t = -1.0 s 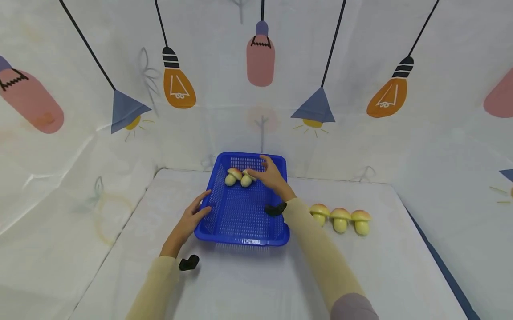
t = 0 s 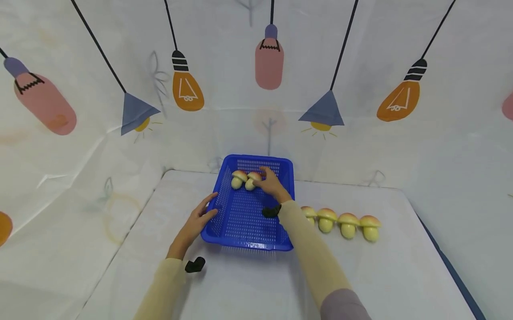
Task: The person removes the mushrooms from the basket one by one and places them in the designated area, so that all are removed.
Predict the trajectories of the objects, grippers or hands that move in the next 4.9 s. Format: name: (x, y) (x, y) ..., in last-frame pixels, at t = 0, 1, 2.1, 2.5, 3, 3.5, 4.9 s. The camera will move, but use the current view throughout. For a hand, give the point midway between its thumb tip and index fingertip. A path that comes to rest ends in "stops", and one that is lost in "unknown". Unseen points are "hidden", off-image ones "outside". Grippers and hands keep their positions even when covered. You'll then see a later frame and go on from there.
yellow toy mushroom with reddish cap: (252, 180) (248, 189) (245, 197) (245, 197) (255, 192) (259, 183) (306, 177)
right hand: (257, 176) (248, 186) (241, 196) (242, 195) (252, 189) (256, 180) (309, 173)

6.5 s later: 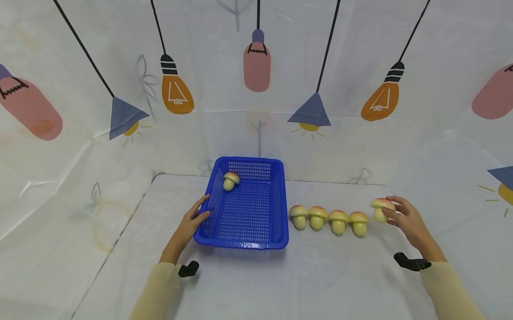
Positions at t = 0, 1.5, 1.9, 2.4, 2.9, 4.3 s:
yellow toy mushroom with reddish cap: (382, 209) (379, 223) stops
right hand: (388, 206) (385, 220) (385, 220) (385, 220) (389, 218) (349, 186)

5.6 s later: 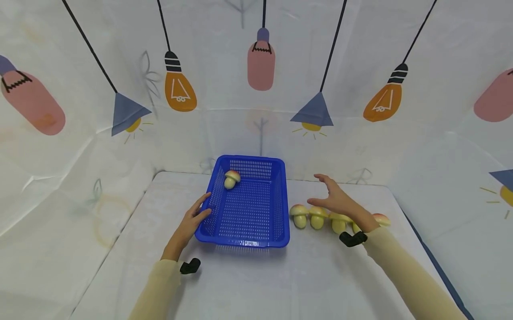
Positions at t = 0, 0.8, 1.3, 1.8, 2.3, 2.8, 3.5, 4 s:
right hand: (314, 188) (281, 179) (260, 173) (248, 170) (236, 173) stops

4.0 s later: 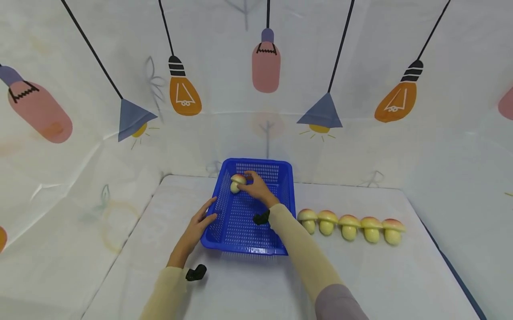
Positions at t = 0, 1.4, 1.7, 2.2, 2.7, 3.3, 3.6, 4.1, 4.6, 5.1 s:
yellow toy mushroom with reddish cap: (237, 183) (236, 192) (234, 196) (235, 194) (243, 193) (259, 191) (271, 189) (290, 189) (317, 193) (348, 199)
right hand: (240, 180) (235, 188) (233, 190) (233, 191) (239, 190) (256, 188) (269, 186) (289, 185) (316, 189) (350, 194)

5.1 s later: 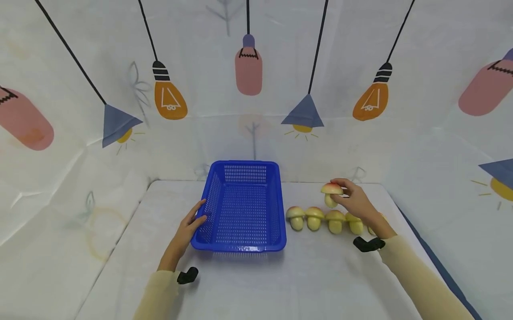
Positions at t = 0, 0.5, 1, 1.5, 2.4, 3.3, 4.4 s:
yellow toy mushroom with reddish cap: (331, 194) (358, 197) (380, 202) (396, 213) (397, 224) stops
left hand: (203, 208) (204, 209) (203, 208) (203, 208) (203, 208) (204, 209) (191, 209)
right hand: (334, 189) (362, 193) (383, 198) (400, 210) (402, 220) (398, 217) (402, 213)

